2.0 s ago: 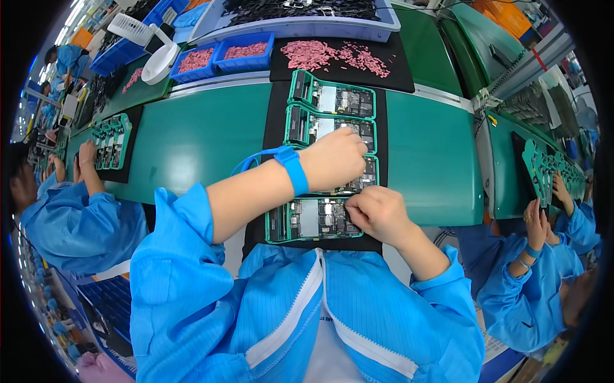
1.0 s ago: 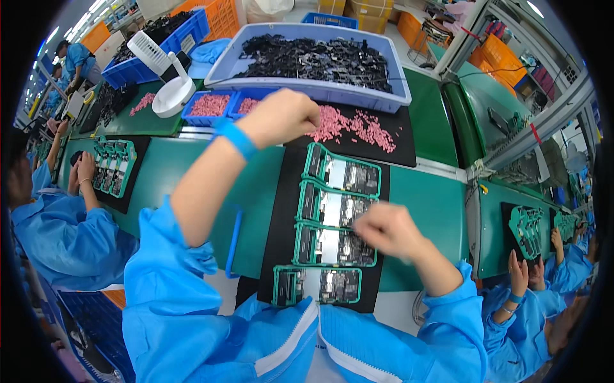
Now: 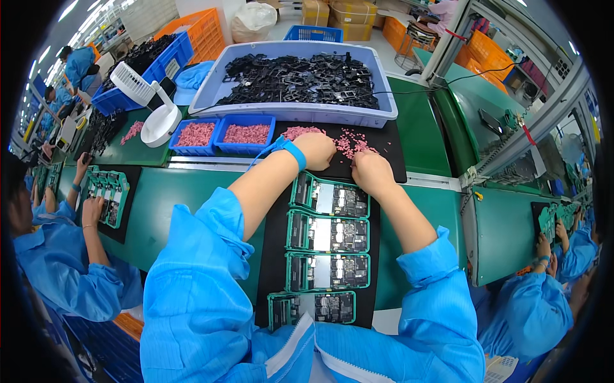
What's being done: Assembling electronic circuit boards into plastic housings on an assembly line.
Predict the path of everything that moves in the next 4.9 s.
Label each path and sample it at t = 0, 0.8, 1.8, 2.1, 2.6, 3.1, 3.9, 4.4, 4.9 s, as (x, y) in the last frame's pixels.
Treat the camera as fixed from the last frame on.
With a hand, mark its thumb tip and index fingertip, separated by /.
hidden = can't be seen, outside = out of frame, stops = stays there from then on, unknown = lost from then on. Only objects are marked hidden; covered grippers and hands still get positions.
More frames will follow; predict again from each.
black tray with four green housings: (324, 249) (324, 249) (324, 249) (324, 249) (324, 249) (324, 249) (327, 248) (353, 249) (473, 230)
left hand: (324, 163)/(325, 161) (332, 164)/(333, 162) (360, 209)/(357, 207) (350, 215)/(356, 213) (340, 222)/(354, 214) (284, 334)/(290, 285) (297, 337)/(294, 291) (208, 274)/(188, 248) (206, 269)/(201, 244)
right hand: (357, 167)/(360, 166) (365, 171)/(367, 170) (386, 215)/(386, 213) (386, 216)/(387, 215) (359, 249)/(362, 248) (354, 249)/(357, 249) (365, 207)/(379, 208) (419, 228)/(426, 221) (513, 251)/(516, 259)

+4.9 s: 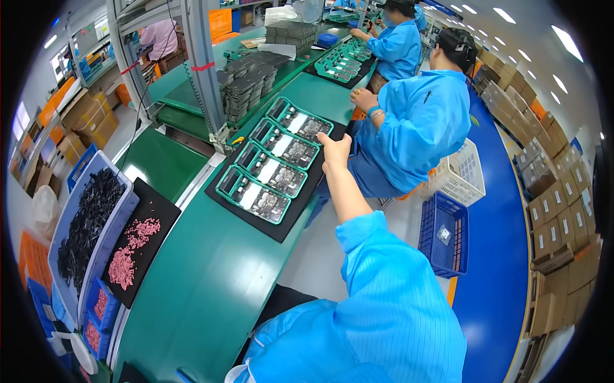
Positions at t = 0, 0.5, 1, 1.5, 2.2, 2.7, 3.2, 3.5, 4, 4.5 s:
black tray with four green housings: (276, 165) (288, 170) (318, 118) stops
black tray with four green housings: hidden hidden outside outside (202, 358) (205, 325) (211, 317) (208, 324) (207, 319) (211, 318)
right hand: (319, 134)/(334, 131) (317, 152)/(328, 139) (209, 343)/(195, 334) outside (171, 304)/(179, 303) (153, 284)/(165, 278) (162, 250)/(162, 255) (153, 267)/(155, 273) (157, 263)/(153, 265) (137, 282)/(137, 278)

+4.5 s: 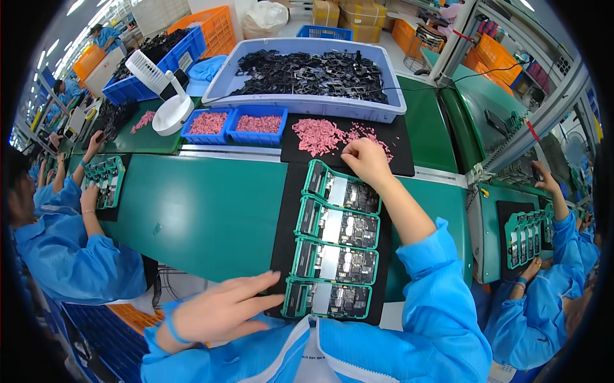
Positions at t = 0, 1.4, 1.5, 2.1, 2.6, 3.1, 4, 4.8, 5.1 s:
left hand: (265, 328)/(278, 297) (361, 138)/(359, 135) (365, 141)/(361, 139) (373, 183)/(371, 182) (372, 182)/(369, 181) (360, 191)/(361, 190) (358, 164)/(358, 162) (351, 146)/(349, 145) (350, 152)/(349, 151)
right hand: (345, 158)/(347, 156) (400, 192)/(401, 190) (402, 194)/(403, 194) (399, 196)/(398, 197) (399, 197)/(400, 197) (375, 219)/(378, 219) (377, 227)/(375, 224) (378, 148)/(377, 147) (383, 165)/(385, 164)

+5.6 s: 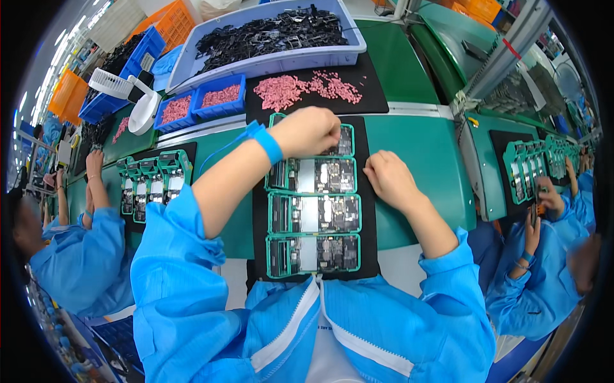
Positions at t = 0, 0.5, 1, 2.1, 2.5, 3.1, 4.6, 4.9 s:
left hand: (332, 142)/(330, 139) (339, 206)/(336, 204) (339, 210)/(334, 210) (337, 207)/(333, 206) (340, 205)/(337, 204) (336, 213)/(336, 210) (277, 104)/(275, 103) (298, 106)/(296, 105)
right hand: (367, 171)/(372, 168) (373, 177)/(374, 176) (364, 224)/(366, 221) (353, 262)/(347, 252) (356, 260)/(349, 250) (362, 223)/(355, 216) (295, 99)/(293, 96) (335, 106)/(339, 106)

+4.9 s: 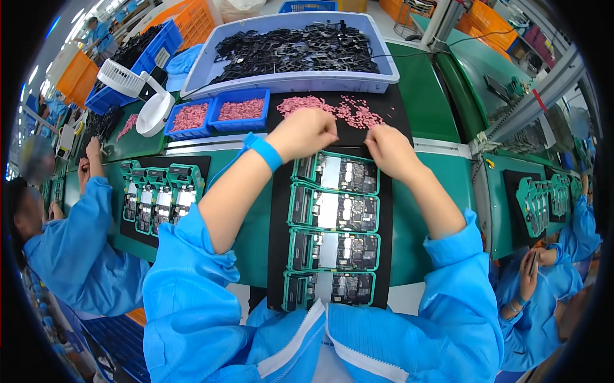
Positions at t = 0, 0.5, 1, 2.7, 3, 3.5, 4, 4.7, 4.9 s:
black tray with four green housings: (332, 232) (332, 232) (332, 232) (332, 232) (332, 232) (352, 255) (456, 218) (479, 241) (479, 241)
black tray with four green housings: (161, 199) (161, 199) (161, 199) (161, 199) (161, 199) (172, 206) (166, 195) (254, 236) (281, 239)
left hand: (332, 139)/(329, 138) (358, 182)/(358, 183) (358, 190)/(360, 189) (340, 203)/(353, 194) (151, 268)/(144, 248) (126, 206)/(113, 209) (135, 185)/(123, 185) (213, 306)/(212, 287) (268, 331)/(273, 309)
right hand: (368, 142)/(372, 142) (395, 195)/(395, 193) (396, 199)/(396, 196) (381, 239)/(362, 233) (391, 190)/(398, 179) (387, 204)/(394, 190) (511, 231)/(514, 232) (484, 249)/(497, 234) (372, 241)/(377, 215)

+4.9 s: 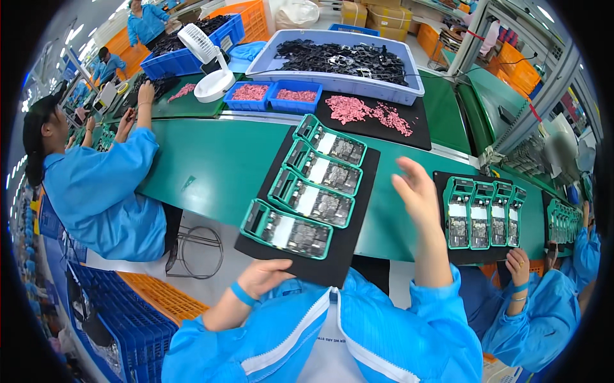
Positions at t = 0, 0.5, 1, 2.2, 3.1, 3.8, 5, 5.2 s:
black tray with four green housings: (312, 194) (345, 194) (347, 189) stops
left hand: (286, 263)/(294, 245) (329, 265)/(336, 264) (299, 244)/(289, 176) (352, 104)/(353, 103) (380, 143)/(378, 141) (375, 144)/(380, 145) (368, 147)/(374, 148) (369, 146)/(375, 147)
right hand: (396, 179)/(400, 161) (393, 149)/(398, 141) (397, 144)/(396, 138) (380, 114)/(381, 115) (403, 160)/(405, 159) (407, 163)/(409, 164) (378, 173)/(380, 173) (382, 175)/(380, 172)

